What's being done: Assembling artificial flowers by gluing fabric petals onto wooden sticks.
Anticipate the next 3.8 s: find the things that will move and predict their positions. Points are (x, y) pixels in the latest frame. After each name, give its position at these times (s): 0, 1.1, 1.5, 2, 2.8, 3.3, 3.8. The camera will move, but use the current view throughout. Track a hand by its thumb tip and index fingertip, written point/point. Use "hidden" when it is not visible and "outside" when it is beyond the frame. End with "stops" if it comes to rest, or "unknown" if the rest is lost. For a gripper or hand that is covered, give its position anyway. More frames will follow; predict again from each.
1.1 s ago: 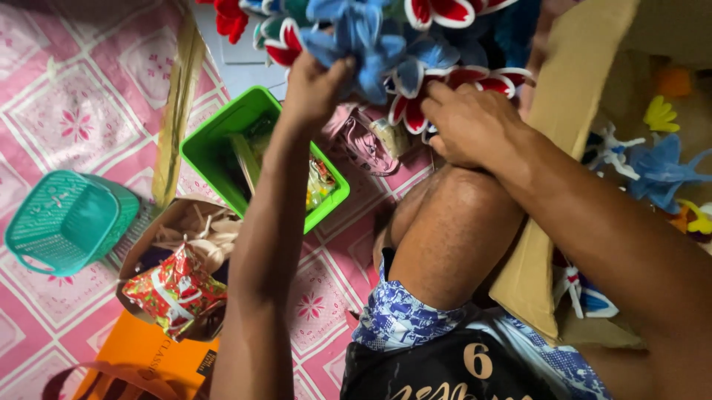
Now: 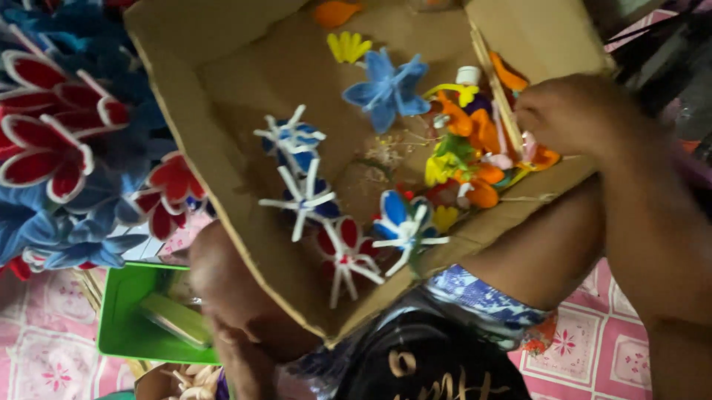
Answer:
pink hot glue gun: hidden outside (707, 144) outside (550, 114) (525, 87) (570, 45)
thin wooden stick: hidden hidden (546, 134) (521, 40) (460, 32) (456, 25) (456, 23)
left hand: (222, 323)/(215, 293) (467, 202)/(480, 173) (493, 137)/(497, 124) (477, 79)/(469, 71) (426, 71)/(423, 96) (422, 73)/(431, 103) (416, 69)/(423, 87)
right hand: (525, 116)/(534, 124) (510, 162)/(506, 156) (707, 155)/(703, 129) outside (543, 130)/(562, 79) (542, 51)/(541, 48) (558, 103)/(530, 94)

